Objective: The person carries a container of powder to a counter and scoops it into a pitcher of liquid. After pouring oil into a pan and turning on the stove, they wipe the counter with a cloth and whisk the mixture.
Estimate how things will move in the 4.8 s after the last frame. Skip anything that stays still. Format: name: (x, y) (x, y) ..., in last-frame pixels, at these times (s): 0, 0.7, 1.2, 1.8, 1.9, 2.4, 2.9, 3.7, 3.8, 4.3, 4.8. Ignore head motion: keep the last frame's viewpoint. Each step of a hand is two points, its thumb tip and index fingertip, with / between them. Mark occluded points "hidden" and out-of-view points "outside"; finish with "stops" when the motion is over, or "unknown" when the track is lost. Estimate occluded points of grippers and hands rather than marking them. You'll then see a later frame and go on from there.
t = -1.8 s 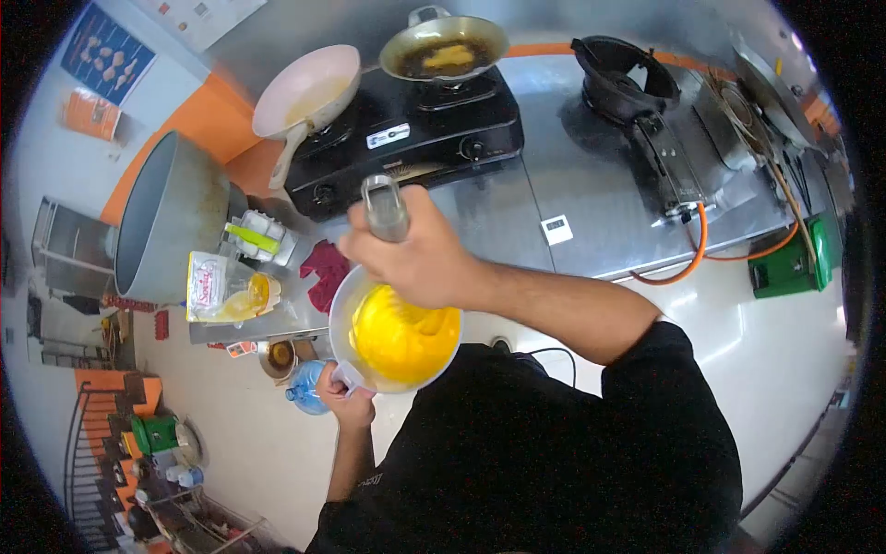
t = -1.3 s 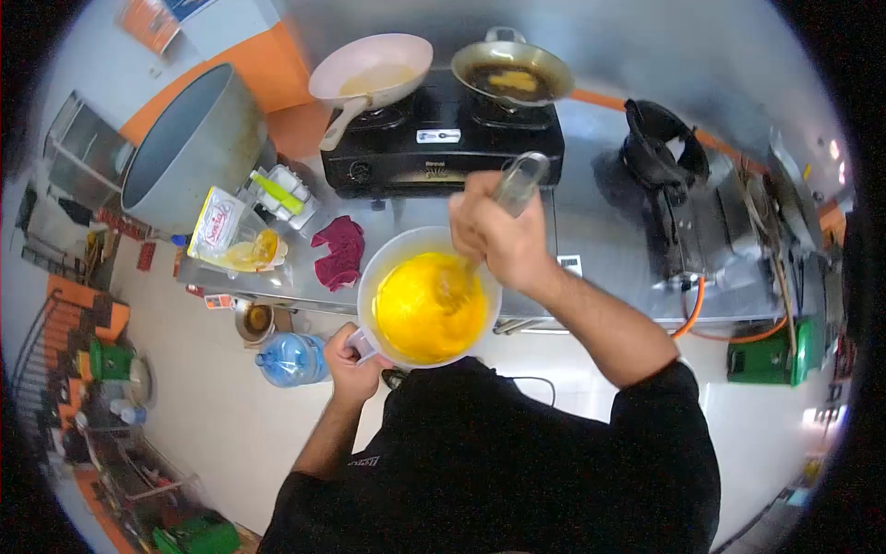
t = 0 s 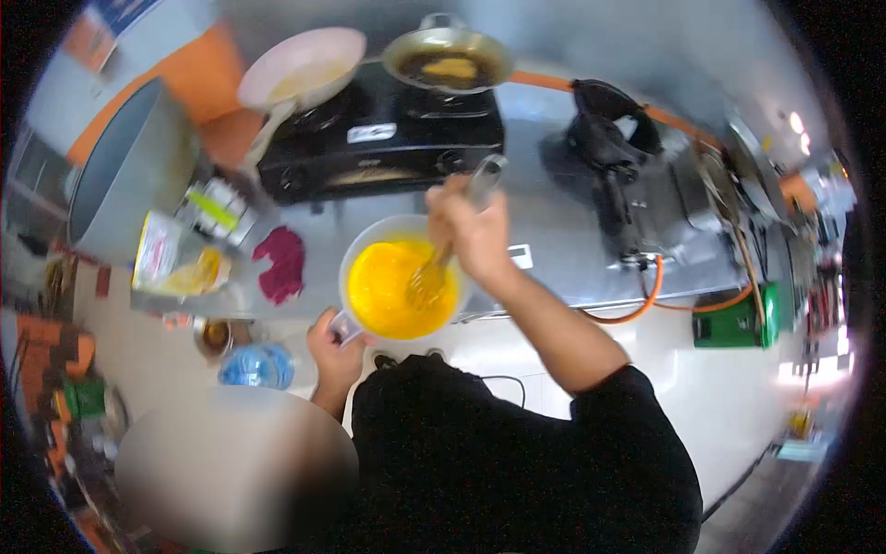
clear plastic pitcher of yellow mixture: (404, 280) (404, 236) stops
metal whisk: (451, 238) (441, 195) stops
long-handled mesh skimmer: (724, 187) (724, 187) (724, 187) (734, 142) (713, 96) (492, 38) (474, 69) (475, 57) (478, 55) (500, 39) (476, 49)
left hand: (365, 326)/(353, 330) (366, 275)/(352, 274) (349, 342)/(330, 339) (356, 376)/(338, 385) (352, 377)/(333, 385) (334, 391)/(316, 401) (337, 402)/(317, 412) (337, 388)/(314, 395) stops
right hand: (433, 188)/(445, 214) (632, 213)/(647, 197) (737, 237)/(744, 235) (742, 194)/(740, 198) (732, 165)/(730, 164) (554, 66)/(560, 62) (535, 77)/(541, 80) (542, 81)/(546, 77) (545, 81)/(548, 76) (564, 80)/(569, 75) (541, 95)/(542, 86)

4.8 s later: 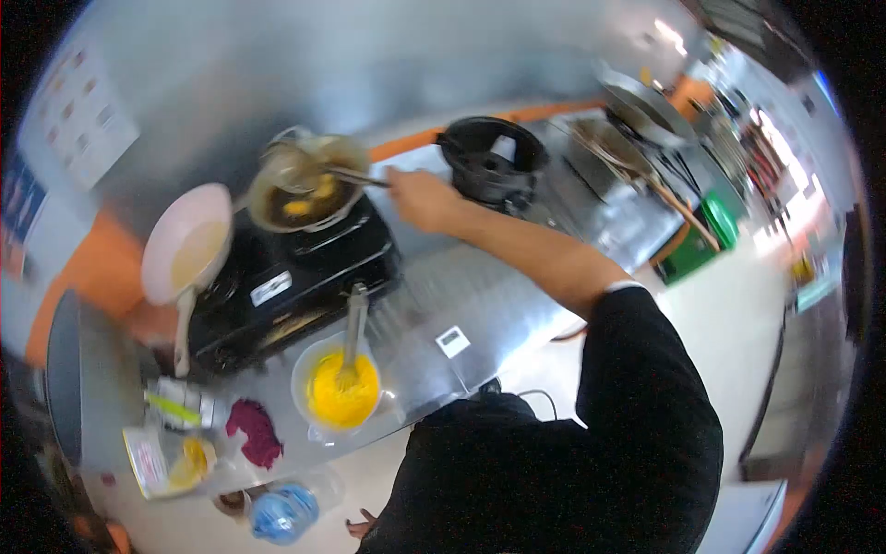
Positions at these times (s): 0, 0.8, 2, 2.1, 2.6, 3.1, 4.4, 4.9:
clear plastic pitcher of yellow mixture: (339, 386) (339, 386) (340, 380) (340, 382) (316, 414) (278, 414) (282, 426) (276, 420)
metal whisk: (354, 337) (354, 337) (341, 365) (336, 393) (291, 419) (222, 430) (252, 434) (247, 446)
long-handled mesh skimmer: (321, 172) (628, 123) hidden hidden hidden hidden hidden hidden
left hand: (356, 504)/(339, 517) (390, 501)/(382, 522) (347, 431)/(327, 421) (350, 434)/(332, 428) (328, 462)/(316, 458) (288, 467)/(271, 469) (292, 480)/(274, 477) (286, 482)/(267, 469)
right hand: (397, 197)/(395, 184) (649, 146)/(648, 150) (315, 322)/(323, 324) (302, 330)/(322, 347) (245, 385)/(265, 397) (160, 405)/(191, 420) (193, 416)/(220, 432) (183, 415)/(214, 435)

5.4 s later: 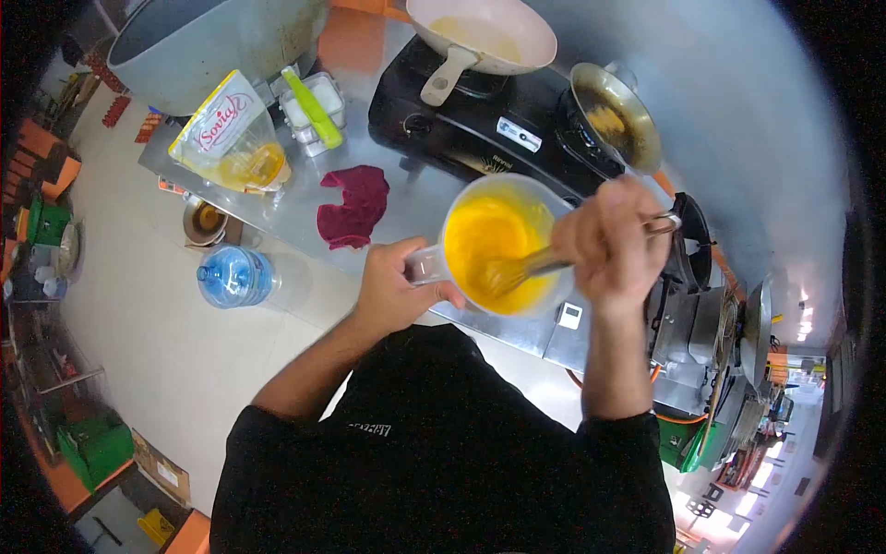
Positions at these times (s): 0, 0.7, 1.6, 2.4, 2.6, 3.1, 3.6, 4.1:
clear plastic pitcher of yellow mixture: (505, 245) (510, 244) (489, 242) (467, 210) (460, 193) (502, 175) (546, 219) (509, 280)
metal whisk: (556, 258) (558, 237) (596, 218) (621, 154) (577, 143) (650, 152) (688, 232) (606, 287)
left hand: (466, 302)/(436, 275) (468, 294)/(437, 271) (454, 273)/(431, 249) (418, 203)/(412, 181) (415, 138)/(413, 124) (437, 140)/(437, 117) (457, 233)/(438, 215) (459, 333)/(417, 293)
right hand: (629, 187)/(628, 225) (613, 156)/(617, 206) (590, 158)/(580, 194) (636, 93)/(601, 106) (637, 20)/(592, 34) (728, 35)/(687, 36) unknown

